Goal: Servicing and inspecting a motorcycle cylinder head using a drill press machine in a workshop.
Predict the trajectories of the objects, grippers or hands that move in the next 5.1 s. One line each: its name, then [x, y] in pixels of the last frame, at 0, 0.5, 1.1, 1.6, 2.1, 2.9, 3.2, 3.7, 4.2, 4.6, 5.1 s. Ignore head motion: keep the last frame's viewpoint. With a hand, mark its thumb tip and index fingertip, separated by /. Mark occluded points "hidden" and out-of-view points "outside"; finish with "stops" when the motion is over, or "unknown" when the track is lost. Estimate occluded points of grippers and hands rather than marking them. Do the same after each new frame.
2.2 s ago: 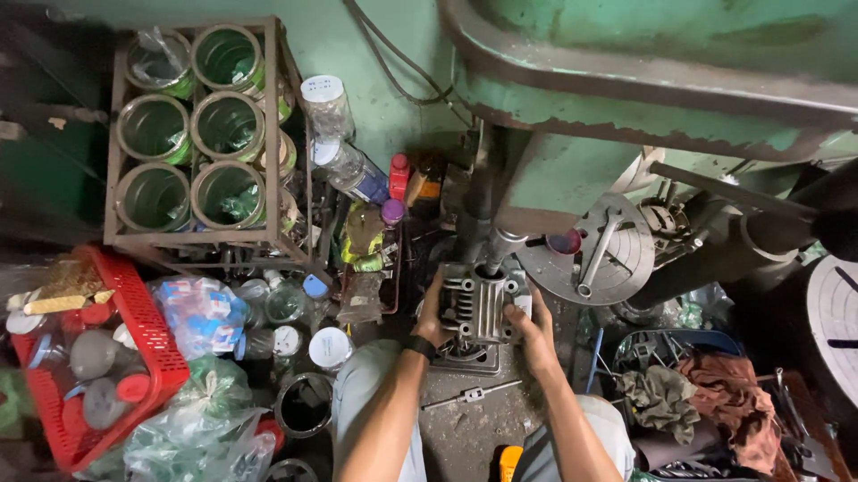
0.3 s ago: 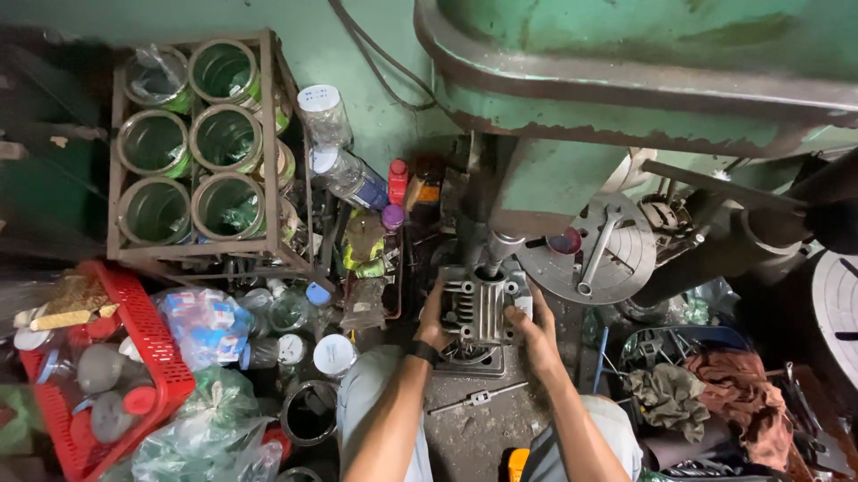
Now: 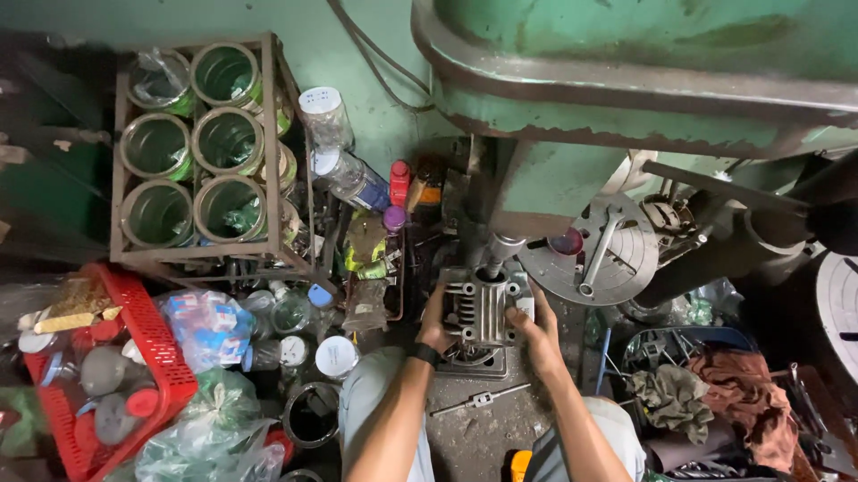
left hand: [442, 279]/[464, 282] [443, 276]/[467, 281] [442, 276]/[468, 280] [443, 273]/[471, 278] [442, 275]/[469, 280] [435, 282]/[452, 293] [434, 284]/[453, 288] [434, 283]/[452, 291] [434, 285]/[444, 289] [621, 320]/[617, 293] [573, 261]/[562, 235]
right hand: [511, 313]/[521, 279] [512, 313]/[521, 279] [511, 312]/[522, 279] [512, 312]/[519, 279] [515, 312]/[524, 281] [508, 313]/[519, 280] [509, 314]/[520, 279] [517, 317]/[524, 278] [518, 317]/[528, 281] [534, 313]/[526, 286] [524, 309]/[532, 277]

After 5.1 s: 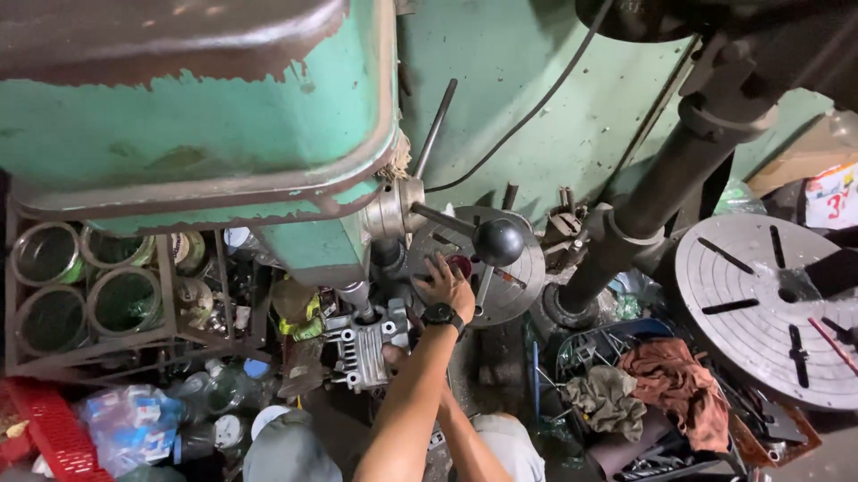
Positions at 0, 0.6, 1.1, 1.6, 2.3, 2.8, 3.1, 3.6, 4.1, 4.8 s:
finned metal cylinder head: [369, 352] [369, 346] [364, 352] [389, 355] stops
left hand: [463, 286]/[452, 264] [463, 279]/[456, 268] [473, 287]/[464, 272] [256, 357]/[305, 339] [346, 320]/[375, 326] [344, 319]/[378, 327] [346, 322]/[373, 328] [351, 324]/[376, 332] [355, 325]/[374, 335] [352, 331]/[373, 336]
right hand: [406, 341]/[417, 308] [447, 340]/[459, 303] [402, 349]/[415, 315] [409, 356]/[420, 323] [399, 356]/[412, 320] [402, 357]/[414, 322] [403, 352]/[413, 322] [401, 352]/[412, 320] [404, 354]/[414, 323] [403, 356]/[420, 323]

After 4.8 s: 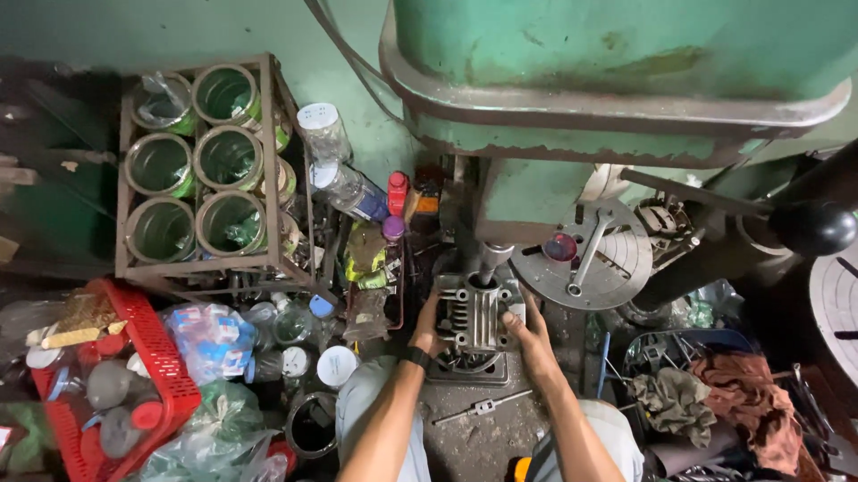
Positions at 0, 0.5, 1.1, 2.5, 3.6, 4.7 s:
silver combination wrench: [589, 252] [589, 252] [589, 252] [589, 252] [596, 267] [595, 274]
right hand: [507, 317]/[518, 288] [503, 318]/[513, 285] [505, 315]/[514, 284] [505, 316]/[511, 284] [591, 332]/[610, 307] [504, 312]/[510, 279]

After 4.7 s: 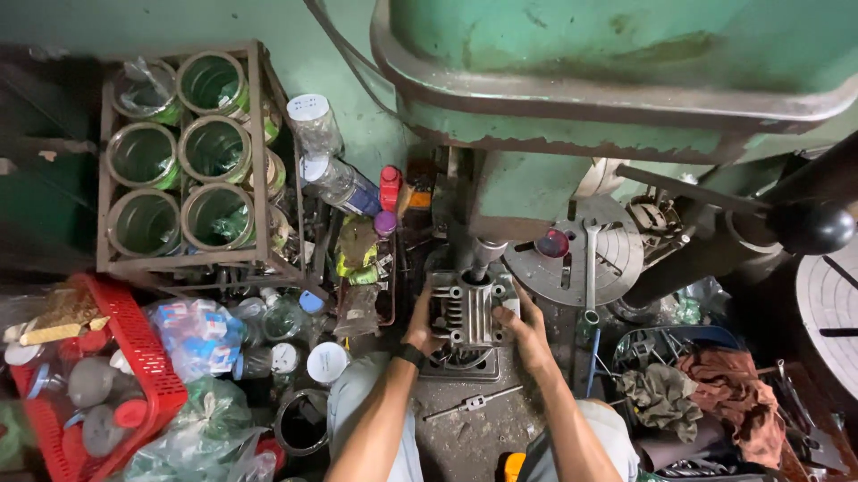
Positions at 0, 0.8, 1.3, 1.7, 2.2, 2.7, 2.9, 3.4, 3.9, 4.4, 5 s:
right hand: [499, 312]/[504, 277] [501, 311]/[507, 280] [507, 311]/[507, 296] [509, 310]/[509, 299] [510, 310]/[510, 295] [508, 310]/[511, 290] [506, 311]/[512, 285] [503, 314]/[515, 291] [498, 316]/[503, 286] stops

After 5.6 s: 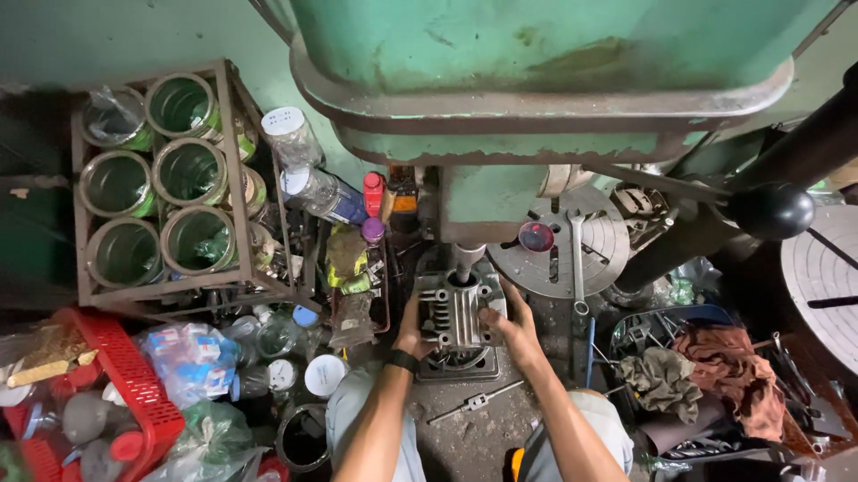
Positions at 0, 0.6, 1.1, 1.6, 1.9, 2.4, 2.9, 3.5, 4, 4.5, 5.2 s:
right hand: [484, 313]/[495, 277] [484, 310]/[492, 274] [484, 312]/[493, 274] [484, 314]/[492, 275] [484, 313]/[492, 276] [484, 312]/[491, 275] [486, 313]/[492, 275] [482, 314]/[491, 277] [484, 313]/[493, 276] [484, 314]/[492, 276] [544, 287]/[566, 280]

